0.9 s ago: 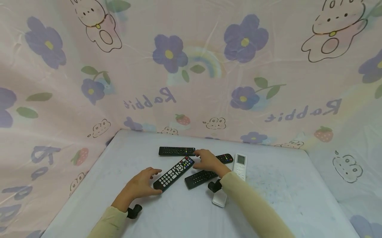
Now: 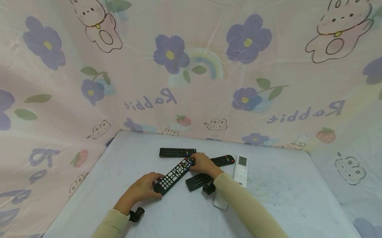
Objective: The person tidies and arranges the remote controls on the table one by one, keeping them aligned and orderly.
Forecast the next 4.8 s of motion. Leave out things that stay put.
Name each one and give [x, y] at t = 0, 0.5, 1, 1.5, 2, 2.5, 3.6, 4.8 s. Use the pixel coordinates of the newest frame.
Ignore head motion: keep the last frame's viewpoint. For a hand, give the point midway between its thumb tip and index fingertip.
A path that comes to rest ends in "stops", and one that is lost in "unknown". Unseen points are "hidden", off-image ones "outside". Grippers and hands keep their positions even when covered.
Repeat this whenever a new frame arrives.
black remote with white buttons: [174, 175] [166, 178] [158, 179] stops
left hand: [165, 189] [159, 194] [153, 196] [151, 195] [154, 165] [159, 152] [163, 153] [165, 157]
right hand: [192, 165] [181, 165] [172, 164] [172, 162] [190, 154] [194, 154] [195, 155] [199, 150]

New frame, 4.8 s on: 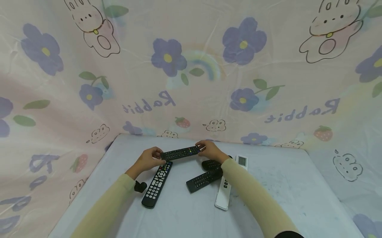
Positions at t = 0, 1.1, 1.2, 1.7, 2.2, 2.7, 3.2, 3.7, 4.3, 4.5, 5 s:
long black rectangular remote: [180, 153] [181, 158] [182, 159] [181, 161] [177, 169] [173, 180] [169, 186] [167, 187] [164, 187] [172, 179] [172, 179]
left hand: [165, 159] [169, 165] [169, 167] [170, 170] [170, 180] [169, 192] [167, 199] [166, 200] [165, 199] [171, 198] [190, 187]
right hand: [198, 151] [201, 152] [200, 151] [198, 152] [191, 155] [183, 163] [179, 170] [178, 170] [181, 165] [192, 164] [215, 172]

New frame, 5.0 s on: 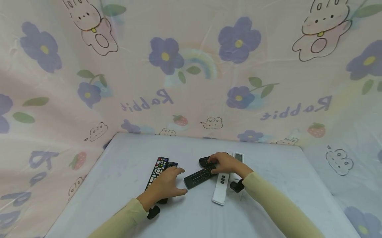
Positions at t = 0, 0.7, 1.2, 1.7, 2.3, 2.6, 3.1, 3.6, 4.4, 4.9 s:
medium black rectangular remote: [201, 176] [202, 176] [202, 176] [202, 175] [198, 176] [193, 177] [183, 184] [181, 184] [176, 183] [176, 184]
left hand: [187, 183] [193, 185] [193, 185] [194, 185] [193, 188] [187, 188] [181, 195] [179, 195] [176, 195] [176, 196]
right hand: [212, 168] [217, 172] [216, 173] [216, 171] [209, 167] [203, 167] [191, 170] [187, 171] [184, 173] [184, 172]

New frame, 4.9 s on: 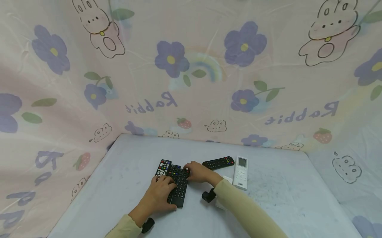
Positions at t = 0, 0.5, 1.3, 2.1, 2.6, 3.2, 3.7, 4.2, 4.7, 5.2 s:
medium black rectangular remote: [180, 187] [183, 178] stops
black rounded remote: [218, 163] [218, 163] [222, 165] [218, 164] [218, 164] [216, 162] [215, 166] [212, 171] [205, 176] [198, 184]
left hand: [178, 199] [194, 182] [210, 169] [208, 168] [207, 168] [209, 168] [208, 173] [204, 178] [200, 188] [195, 198]
right hand: [187, 175] [205, 163] [229, 162] [230, 163] [229, 162] [229, 160] [228, 164] [224, 166] [217, 168] [207, 173]

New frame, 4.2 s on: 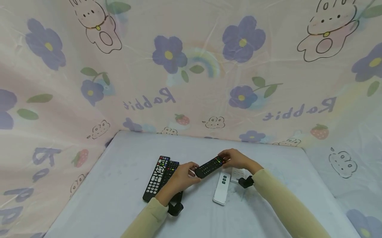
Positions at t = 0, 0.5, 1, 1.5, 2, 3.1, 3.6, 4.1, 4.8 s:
black rounded remote: [209, 167] [203, 172] [195, 180] [190, 182] [188, 184] [189, 177] stops
left hand: [202, 175] [198, 184] [193, 194] [190, 195] [190, 195] [210, 194] [220, 196] stops
right hand: [222, 162] [215, 165] [205, 169] [198, 170] [195, 171] [205, 166] [224, 176] [227, 178] [227, 178]

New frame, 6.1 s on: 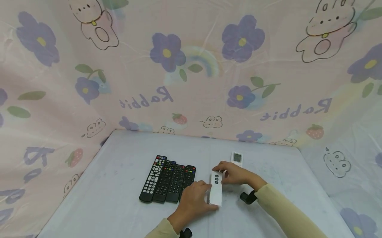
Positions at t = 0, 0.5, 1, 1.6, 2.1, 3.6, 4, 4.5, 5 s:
slim white remote: [216, 188] [208, 188] [202, 187] [199, 186] stops
white remote with display: [237, 159] [237, 159] [237, 159] [237, 159] [237, 159] [237, 159] [239, 168] stops
left hand: [217, 198] [208, 199] [203, 198] [200, 197] [200, 198] [233, 184] [238, 179] stops
right hand: [218, 178] [212, 178] [206, 177] [202, 176] [202, 177] [236, 157] [241, 156] stops

